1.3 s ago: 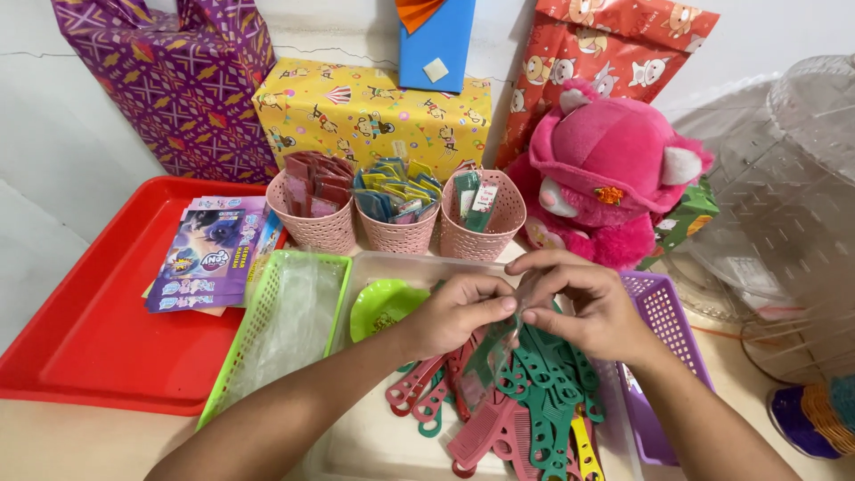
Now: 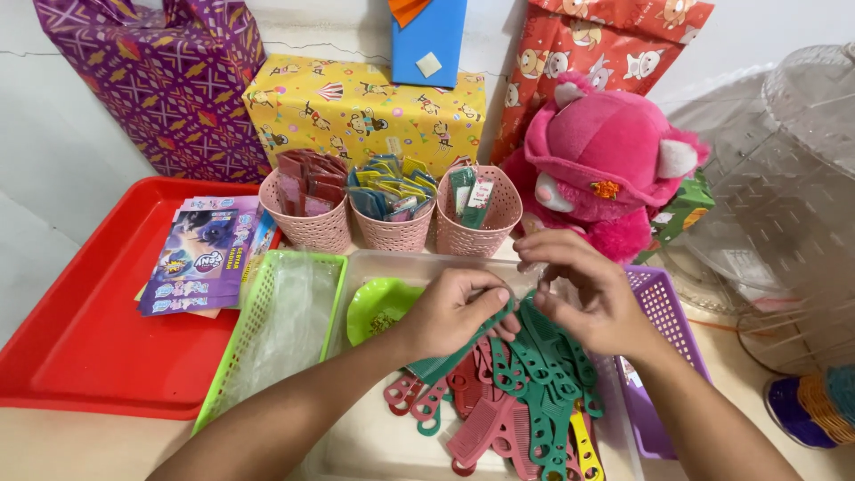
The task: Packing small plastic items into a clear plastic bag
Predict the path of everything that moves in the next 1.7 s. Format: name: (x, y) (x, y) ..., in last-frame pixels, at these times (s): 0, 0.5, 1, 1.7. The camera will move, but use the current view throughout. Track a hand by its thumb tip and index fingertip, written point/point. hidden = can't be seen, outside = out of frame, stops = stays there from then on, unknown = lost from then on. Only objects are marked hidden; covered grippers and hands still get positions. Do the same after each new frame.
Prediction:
green comb in clear plastic bag: (458, 347) (445, 348) (439, 353) hidden
left hand: (509, 296)/(521, 305) (505, 311)/(506, 326) (498, 315)/(514, 323) (498, 296)/(501, 298)
right hand: (528, 294)/(523, 251) (508, 315)/(500, 312) (509, 309)/(503, 300) (507, 303)/(519, 309)

